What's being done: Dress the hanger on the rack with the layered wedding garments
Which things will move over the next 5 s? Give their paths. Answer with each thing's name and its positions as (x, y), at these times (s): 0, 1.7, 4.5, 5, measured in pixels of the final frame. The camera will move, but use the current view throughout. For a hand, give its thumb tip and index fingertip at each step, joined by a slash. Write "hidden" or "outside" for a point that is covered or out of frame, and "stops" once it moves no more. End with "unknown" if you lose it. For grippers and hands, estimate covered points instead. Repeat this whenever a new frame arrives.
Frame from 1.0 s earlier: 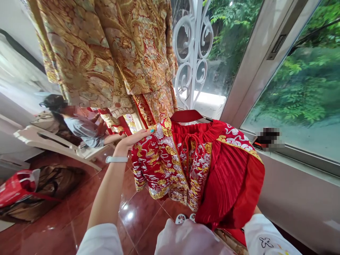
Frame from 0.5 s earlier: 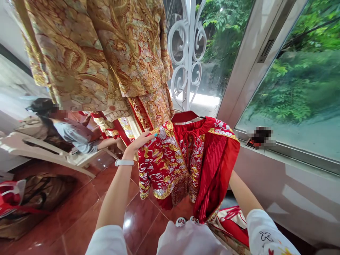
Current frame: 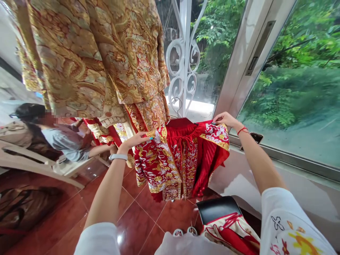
red embroidered jacket: (175, 157) (168, 153) (176, 148) (180, 163)
right hand: (210, 121)/(212, 122) (214, 156)/(208, 148) (189, 191)/(191, 192) (190, 212)/(188, 204)

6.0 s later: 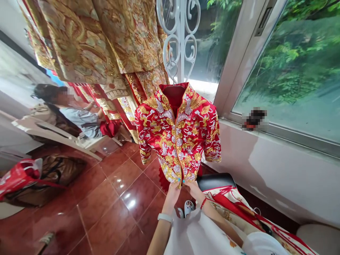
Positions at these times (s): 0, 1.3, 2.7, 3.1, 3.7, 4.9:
red embroidered jacket: (177, 135) (177, 133) (173, 124) stops
left hand: (181, 181)/(179, 177) (181, 181)/(179, 180) (136, 124)/(135, 122) unknown
right hand: (183, 182)/(183, 177) (182, 179)/(185, 181) (203, 105)/(205, 100) (206, 98)/(205, 99) (181, 136)/(179, 129) (205, 149)/(207, 149)

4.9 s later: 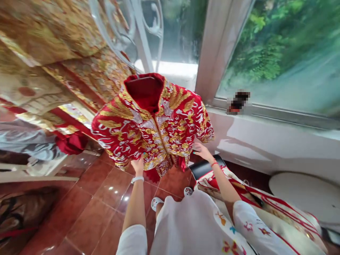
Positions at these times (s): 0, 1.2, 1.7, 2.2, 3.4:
wooden hanger with black arms: (250, 195) (239, 192) (235, 191) (230, 189) (149, 79)
right hand: (197, 148)/(198, 146) (240, 193)/(241, 195) unknown

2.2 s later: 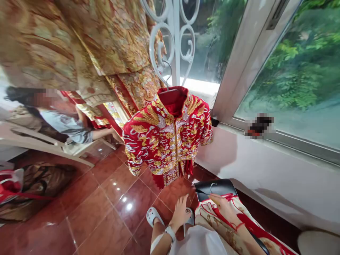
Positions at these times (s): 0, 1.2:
wooden hanger with black arms: (236, 220) (175, 93)
left hand: (192, 215)/(194, 198) (136, 105)/(143, 101)
right hand: (216, 207)/(206, 199) (167, 45)/(170, 45)

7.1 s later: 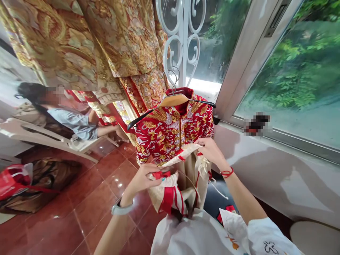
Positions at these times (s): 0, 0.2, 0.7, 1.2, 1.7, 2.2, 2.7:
cream skirt with red trim: (181, 181) (180, 180) (182, 172) (187, 170) (186, 174) (190, 175) (190, 174)
right hand: (199, 151)/(192, 148) (191, 149)/(183, 138) (185, 143)/(185, 128) (197, 140)/(196, 126) (193, 145)/(192, 132) (205, 145)/(204, 131) (202, 145)/(202, 133)

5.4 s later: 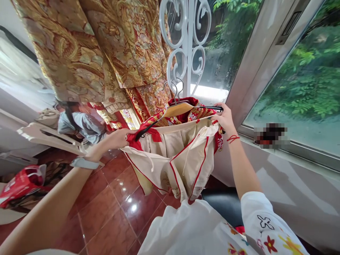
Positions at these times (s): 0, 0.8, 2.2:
right hand: (211, 119)/(213, 108) (213, 120)/(212, 109) (208, 116)/(200, 111)

